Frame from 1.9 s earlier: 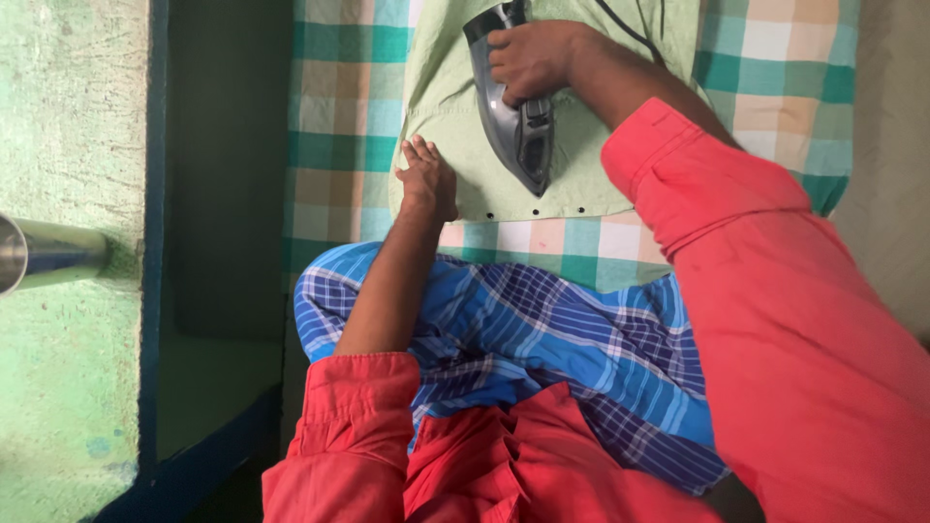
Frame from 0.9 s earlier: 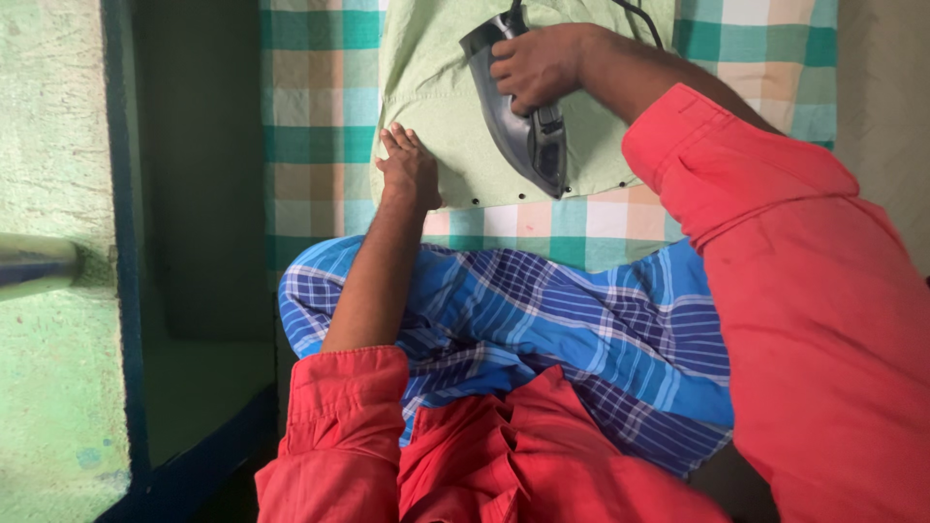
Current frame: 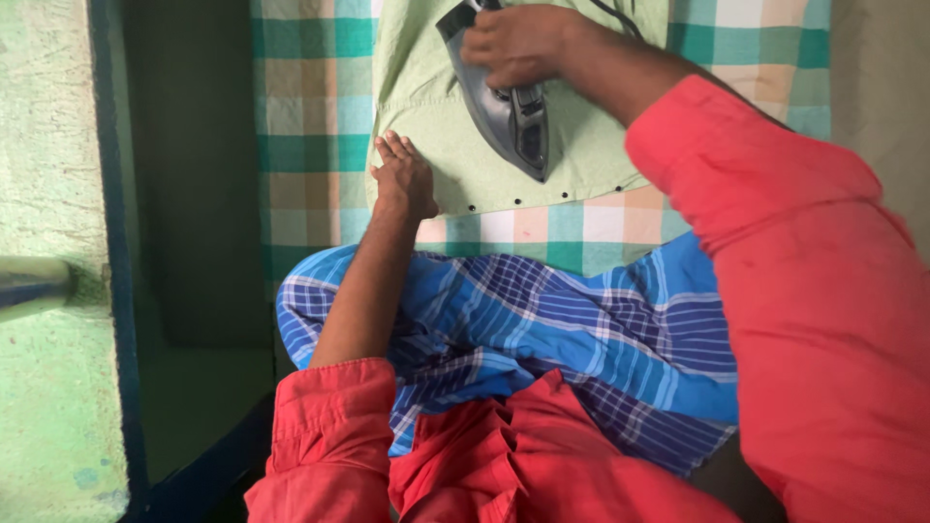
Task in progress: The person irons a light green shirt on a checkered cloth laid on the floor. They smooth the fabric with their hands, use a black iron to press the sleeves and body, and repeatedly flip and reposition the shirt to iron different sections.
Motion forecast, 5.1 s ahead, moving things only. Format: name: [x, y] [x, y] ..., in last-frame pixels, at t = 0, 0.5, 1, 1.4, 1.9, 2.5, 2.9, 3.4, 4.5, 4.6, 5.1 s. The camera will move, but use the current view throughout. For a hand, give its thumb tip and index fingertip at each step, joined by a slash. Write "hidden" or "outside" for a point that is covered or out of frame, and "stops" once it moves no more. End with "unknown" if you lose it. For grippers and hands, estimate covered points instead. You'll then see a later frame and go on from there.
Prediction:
black iron: [501, 93] [505, 90] [542, 110] [560, 123] [571, 129] [562, 132] [521, 105] [585, 120] [530, 118] [530, 121] [566, 137]
left hand: [433, 211]/[401, 137] [434, 208]/[399, 135] [437, 212]/[397, 134] [438, 213]/[398, 135] [438, 214]/[398, 137] [438, 214]/[398, 138] [429, 213]/[395, 139] [436, 212]/[397, 135] [436, 219]/[397, 144] [437, 219]/[397, 145] [415, 208]/[375, 146]
right hand: [510, 75]/[511, 75] [485, 52]/[506, 10] [532, 80]/[557, 24] [550, 91]/[578, 45] [564, 100]/[592, 62] [546, 102]/[573, 56] [507, 87]/[520, 42] [574, 101]/[594, 49] [519, 71]/[561, 36] [521, 75]/[570, 33] [560, 83]/[611, 65]

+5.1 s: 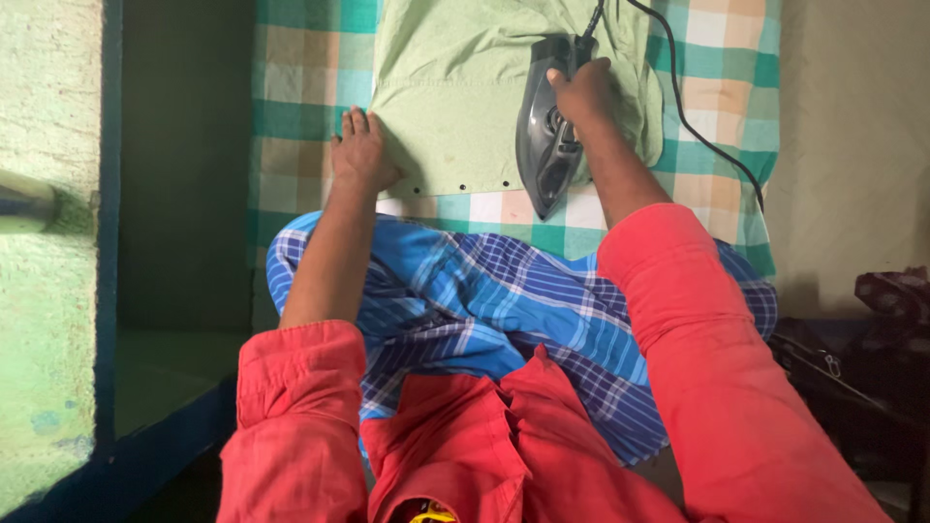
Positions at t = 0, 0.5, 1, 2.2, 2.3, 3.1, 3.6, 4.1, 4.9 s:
black iron: [552, 126] [533, 115] [530, 115] [607, 134] [596, 135] [448, 90] [424, 114] [424, 135] [583, 126]
left hand: [402, 178]/[368, 111] [388, 169]/[370, 125] [370, 148]/[353, 136] [364, 138]/[350, 130] [373, 129]/[346, 121] [368, 113]/[352, 130] [339, 193]/[328, 194] [326, 136]/[324, 133] [436, 196]/[398, 97]
right hand: [551, 73]/[599, 62] [546, 59]/[571, 60] [546, 102]/[530, 85] [602, 145]/[628, 115] [586, 147]/[619, 117] [433, 108]/[462, 73] [418, 134]/[439, 95] [414, 159]/[423, 121] [570, 144]/[599, 115]

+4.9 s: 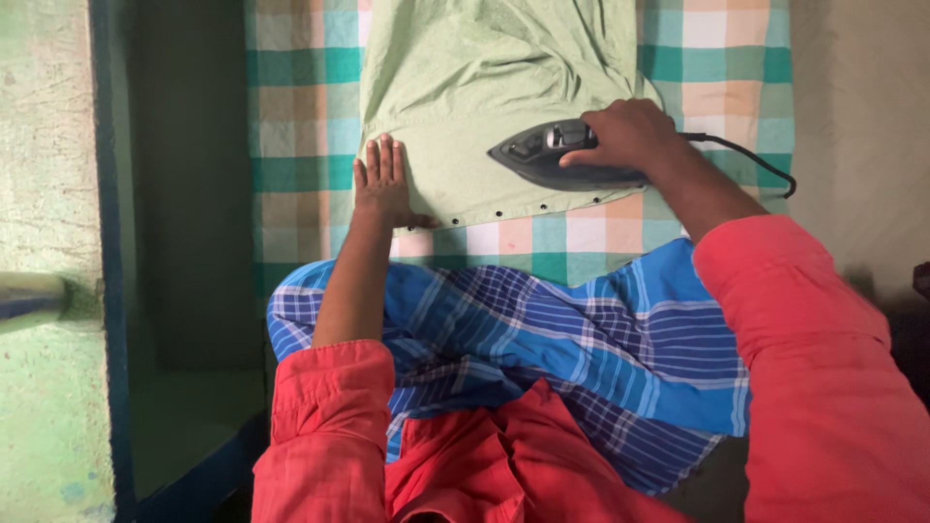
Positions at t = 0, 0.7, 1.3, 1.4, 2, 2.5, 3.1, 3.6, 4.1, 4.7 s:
black iron: [571, 154] [546, 142] [575, 151] [590, 158] [767, 73] [783, 79] [757, 118] [778, 126] stops
light green shirt: [501, 102] [501, 102] [501, 102] [501, 102] [501, 102] [501, 102] [501, 102] [499, 96] [531, 83] [556, 162]
left hand: [439, 231]/[392, 141] [454, 173]/[423, 125] [462, 174]/[424, 131] [462, 176]/[424, 132] [458, 177]/[421, 132] [457, 179]/[420, 133] [457, 181]/[419, 135] [373, 132]/[352, 120] [528, 247]/[532, 210] [426, 186]/[423, 163]
right hand: [565, 169]/[594, 134] [524, 152]/[561, 126] [550, 152]/[590, 136] [565, 165]/[604, 147] [739, 80]/[760, 79] [752, 111]/[772, 103] [706, 158]/[739, 170] [491, 243]/[496, 224] [538, 195]/[552, 172] [654, 252]/[648, 227]

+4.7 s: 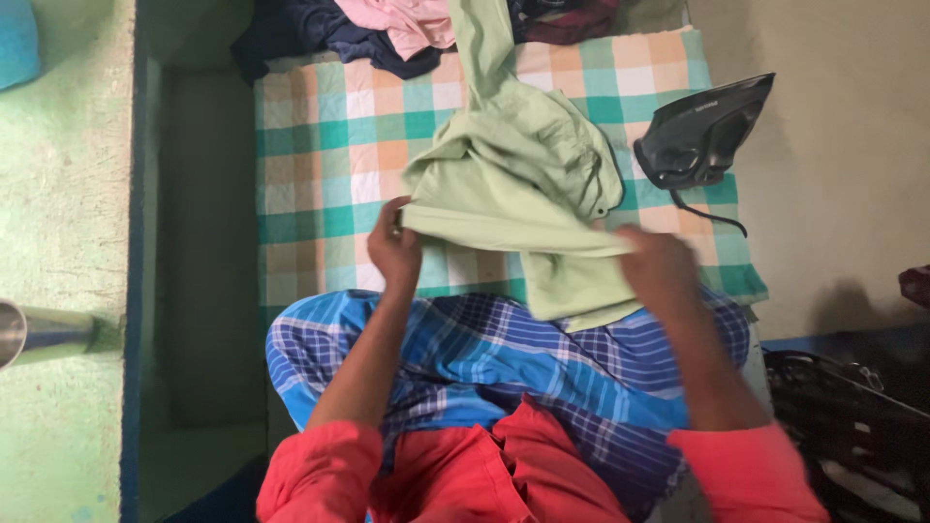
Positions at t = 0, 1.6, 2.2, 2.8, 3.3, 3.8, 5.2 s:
light green shirt: [523, 189] [442, 20] [474, 148] [479, 153] stops
right hand: [616, 257]/[609, 236] outside [607, 212]/[608, 206] [553, 238]/[550, 230] [556, 262]/[556, 260] [497, 231]/[498, 208] [483, 92]/[482, 60]

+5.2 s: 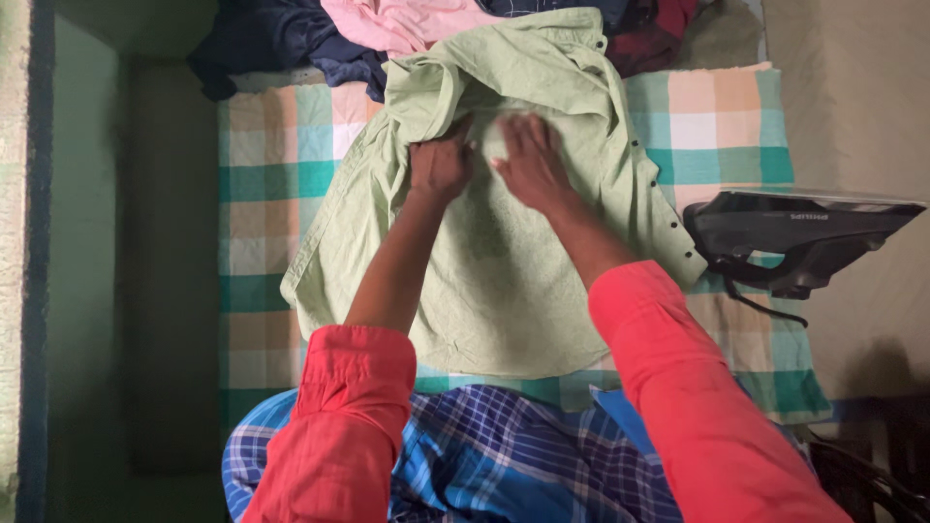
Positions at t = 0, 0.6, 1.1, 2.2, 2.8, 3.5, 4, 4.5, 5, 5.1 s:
light green shirt: [494, 218] [494, 218] [494, 233] [495, 237] [501, 225] [504, 233] [503, 239] [501, 225] stops
left hand: [471, 154]/[462, 113] [466, 220]/[435, 174] [431, 359]/[434, 323] [463, 371]/[452, 327] [494, 392]/[496, 327] [491, 390]/[507, 377] [436, 362]/[440, 349] [469, 330]/[461, 313] [493, 320]/[469, 270] [492, 323]/[468, 272]
right hand: [502, 158]/[504, 119] [557, 201]/[593, 163] [599, 354]/[606, 329] [644, 306]/[650, 307] [668, 312]/[674, 318] [675, 309]/[685, 299] [581, 377]/[571, 364] [533, 321]/[535, 293] [522, 269]/[546, 231] [527, 243]/[554, 207]

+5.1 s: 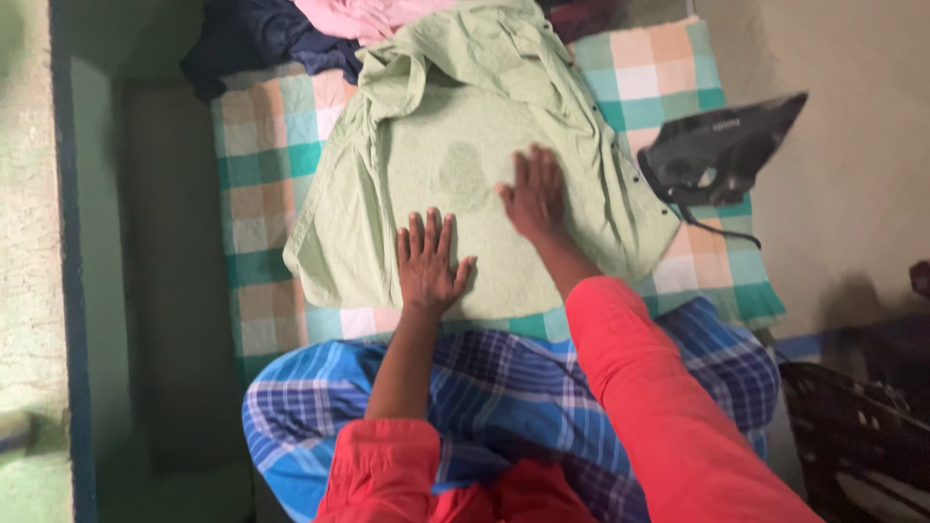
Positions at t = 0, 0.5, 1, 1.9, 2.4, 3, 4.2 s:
black iron: [716, 151] [716, 151] [716, 151] [716, 151] [716, 151] [744, 141] [583, 255]
left hand: [472, 256]/[447, 212] [468, 258]/[443, 213] [467, 256]/[444, 210] [469, 259]/[445, 214] [478, 277]/[449, 221] [486, 313]/[480, 251] [486, 315]/[481, 256]
right hand: [500, 188]/[521, 152] [491, 110]/[509, 80] [437, 109]/[441, 91] [521, 161]/[539, 126] [579, 275]/[592, 244] [700, 177]/[719, 161] [565, 231]/[596, 210]

